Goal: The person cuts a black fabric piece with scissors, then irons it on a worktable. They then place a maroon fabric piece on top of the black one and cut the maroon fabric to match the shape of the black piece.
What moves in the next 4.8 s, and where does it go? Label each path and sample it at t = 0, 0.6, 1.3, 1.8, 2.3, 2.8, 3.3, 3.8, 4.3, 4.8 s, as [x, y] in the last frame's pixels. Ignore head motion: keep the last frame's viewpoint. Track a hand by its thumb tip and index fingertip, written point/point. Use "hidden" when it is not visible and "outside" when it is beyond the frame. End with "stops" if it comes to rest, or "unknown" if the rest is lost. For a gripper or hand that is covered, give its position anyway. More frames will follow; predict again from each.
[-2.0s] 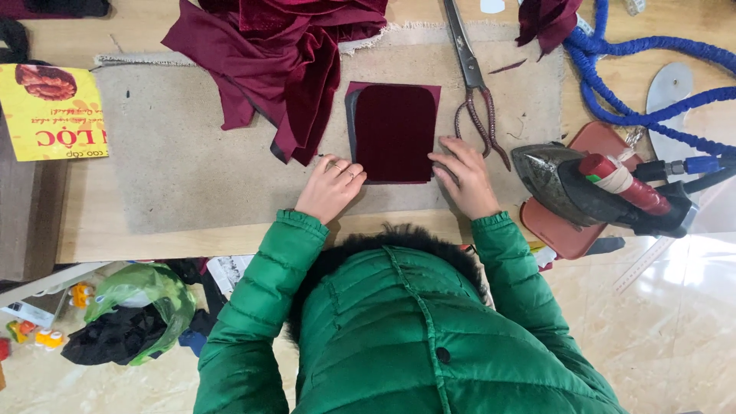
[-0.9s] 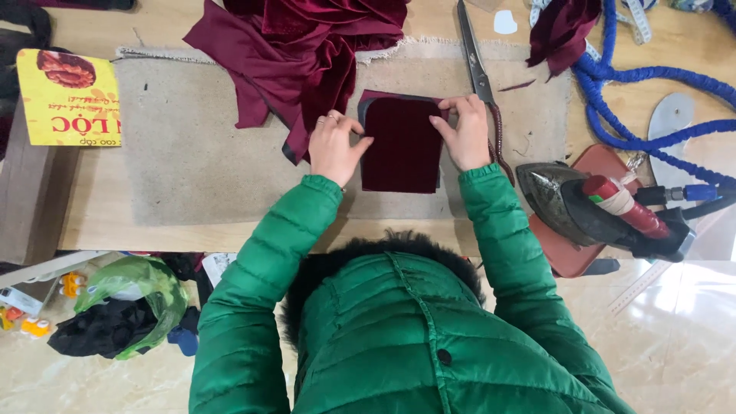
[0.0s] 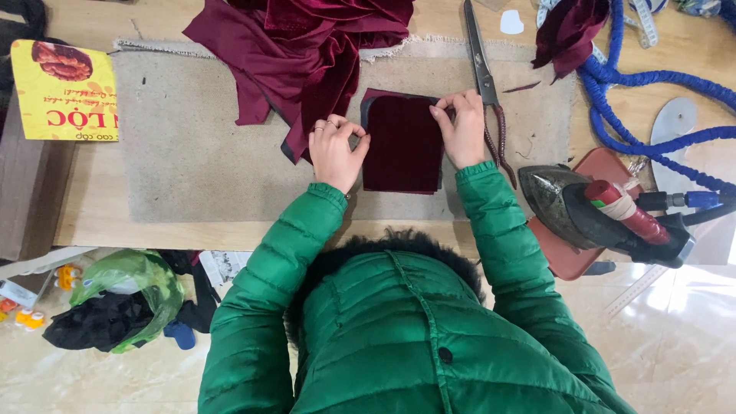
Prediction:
large tailor's scissors: [486, 86] [486, 86] [491, 101] [483, 237] [457, 281] [452, 283] [449, 274] [439, 260] [436, 252] [437, 233]
left hand: [366, 137]/[359, 139] [379, 178]/[378, 146] [380, 201]/[376, 180] [369, 206]/[377, 173] [395, 189]/[400, 165] [435, 163]/[449, 126] [435, 164]/[452, 117] [341, 152]/[352, 121] [410, 175]/[404, 160] [412, 162]/[401, 160]
right hand: [432, 107]/[440, 108] [479, 141]/[494, 119] [495, 161]/[510, 134] [483, 268]/[466, 261] [478, 305]/[449, 274] [468, 313]/[431, 287] [465, 307]/[434, 277] [454, 291]/[434, 266] [456, 278]/[423, 253] [444, 258]/[417, 247]

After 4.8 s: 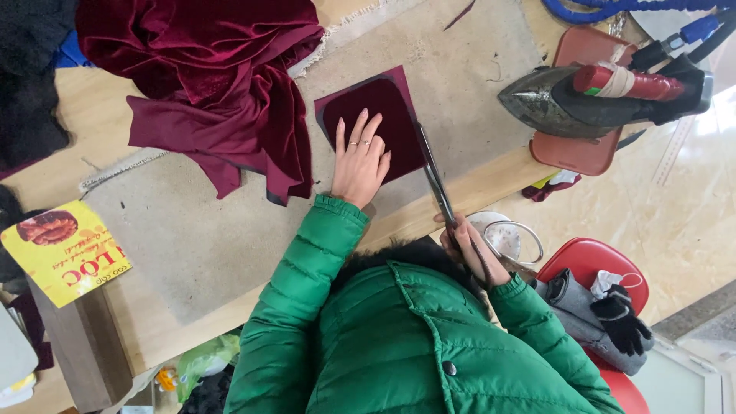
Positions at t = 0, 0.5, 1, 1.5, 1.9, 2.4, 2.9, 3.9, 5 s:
large tailor's scissors: [445, 206] [444, 202] [440, 196] [439, 195] [439, 189] [435, 185] [435, 176] [442, 162] [466, 129]
left hand: [390, 149]/[380, 153] [390, 149]/[379, 153] [391, 150]/[378, 149] [391, 150]/[378, 149] [391, 150]/[378, 149] [390, 150]/[377, 148] [391, 150]/[377, 149] [392, 151]/[379, 150] [410, 131]/[390, 120]
right hand: [464, 224]/[435, 223] [459, 217]/[434, 223] [448, 210]/[431, 212] [451, 208]/[430, 218] [449, 197]/[428, 213] [441, 199]/[425, 207] [443, 189]/[425, 197] [452, 173]/[439, 188] [482, 133]/[475, 157]

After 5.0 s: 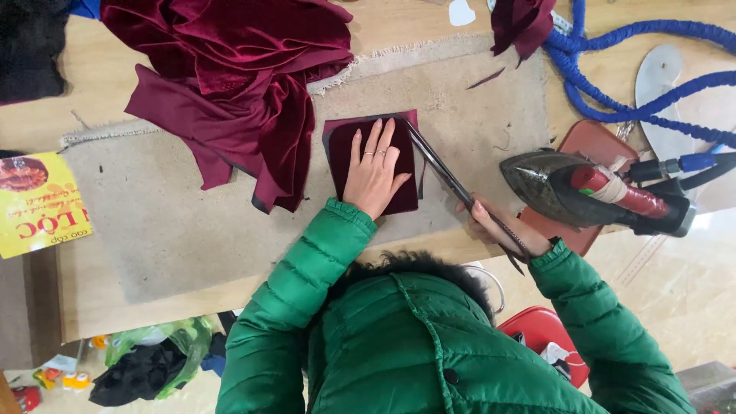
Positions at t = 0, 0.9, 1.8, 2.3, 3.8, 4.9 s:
large tailor's scissors: [461, 192] [483, 157] [480, 121] [477, 113] [446, 108] [504, 95]
left hand: [408, 174]/[392, 159] [410, 174]/[392, 147] [413, 167]/[383, 130] [408, 185]/[366, 157] [398, 204]/[354, 180] [329, 222]/[316, 204]
right hand: [474, 202]/[462, 220] [499, 165]/[505, 187] [496, 122]/[491, 140] [492, 117]/[485, 127] [463, 107]/[466, 117] [544, 118]/[513, 106]

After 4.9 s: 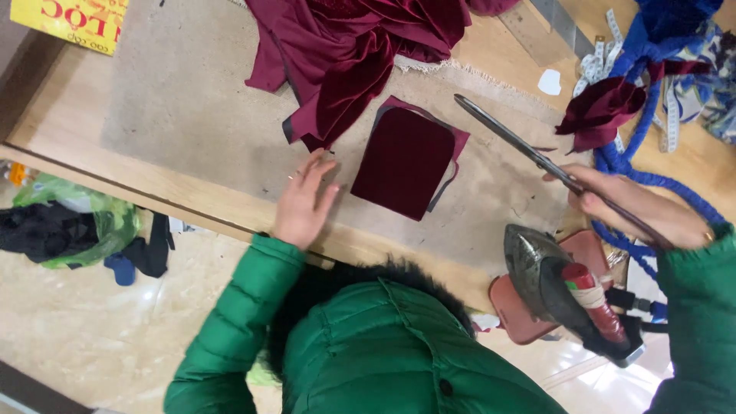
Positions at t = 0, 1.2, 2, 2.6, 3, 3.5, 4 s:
large tailor's scissors: [550, 168] [323, 253] [329, 220] [328, 216] [324, 212] [329, 206] [325, 204]
left hand: [338, 184]/[335, 163] [310, 172]/[320, 160] [319, 157]/[326, 146] [338, 133]/[339, 124] [361, 135]/[354, 125] [359, 129]/[352, 128] [362, 125]/[358, 123]
right hand: [573, 204]/[550, 182] [321, 284]/[300, 268] [332, 235]/[315, 224] [327, 228]/[312, 219] [325, 224]/[303, 223] [331, 216]/[309, 212] [326, 213]/[303, 217]

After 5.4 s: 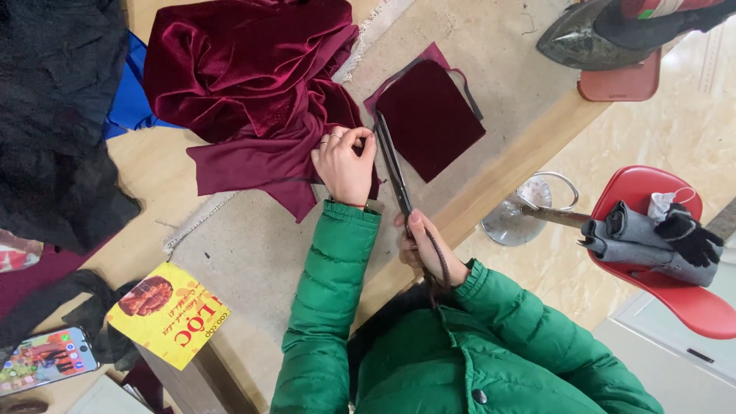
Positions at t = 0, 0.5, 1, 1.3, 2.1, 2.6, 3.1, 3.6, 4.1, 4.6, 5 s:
large tailor's scissors: [403, 198] [394, 195] [388, 197] [385, 195] [376, 188] [374, 185] [375, 184] [434, 181] [557, 156] [545, 63] [551, 88]
maroon and black fabric trimming: [432, 52] [432, 52] [432, 52] [432, 52] [432, 52] [432, 52] [435, 50] [436, 49] [162, 141] [173, 185] [173, 185]
left hand: [372, 138]/[369, 138] [371, 138]/[367, 138] [371, 138]/[367, 137] [370, 136]/[366, 136] [368, 136]/[365, 134] [368, 136]/[366, 135] [367, 133]/[365, 131] [363, 128]/[360, 125] [165, 150]/[149, 154] [426, 148]/[409, 130] [464, 179]/[453, 161]
right hand: [414, 210]/[394, 225] [402, 211]/[382, 224] [395, 210]/[376, 225] [395, 207]/[375, 226] [387, 201]/[364, 233] [384, 190]/[357, 225] [389, 194]/[350, 218] [455, 202]/[411, 200] [567, 179]/[540, 170] [570, 83]/[540, 76] [581, 94]/[544, 107]

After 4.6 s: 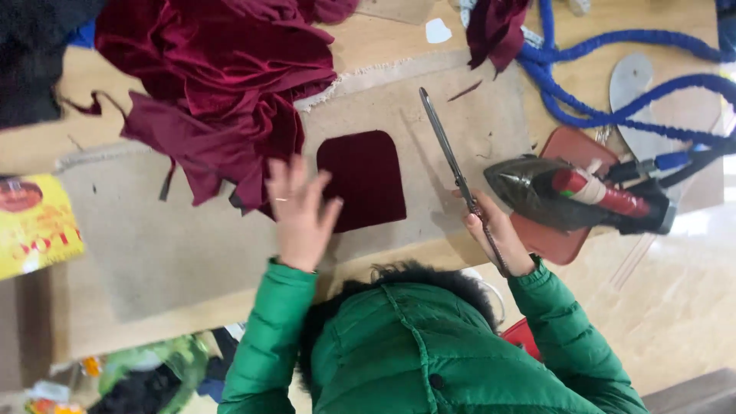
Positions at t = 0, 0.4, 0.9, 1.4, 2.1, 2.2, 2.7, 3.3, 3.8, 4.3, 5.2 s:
large tailor's scissors: [462, 184] [458, 206] [454, 163] [426, 79] [424, 80] stops
rounded maroon velvet piece: [362, 181] [362, 181] [362, 181] [365, 175] [358, 108] [354, 112] [363, 161] [365, 162] [367, 162] [387, 158] [446, 194]
left hand: [336, 199]/[326, 175] [364, 242]/[359, 223] [336, 217]/[332, 204] [363, 150]/[354, 123] [365, 142]/[375, 127] [367, 162]/[378, 165] [356, 208]/[346, 199] [313, 195]/[309, 176] [333, 188]/[321, 175] [365, 184]/[347, 168] [371, 182]/[340, 168]
right hand: [470, 210]/[458, 192] [473, 224]/[449, 219] [464, 202]/[464, 147] [446, 104]/[437, 65] [462, 89]/[451, 49] [457, 105]/[455, 61] [400, 163]/[407, 147] [392, 159]/[400, 154] [394, 161]/[405, 147] [436, 152]/[433, 148] [440, 196]/[446, 175]

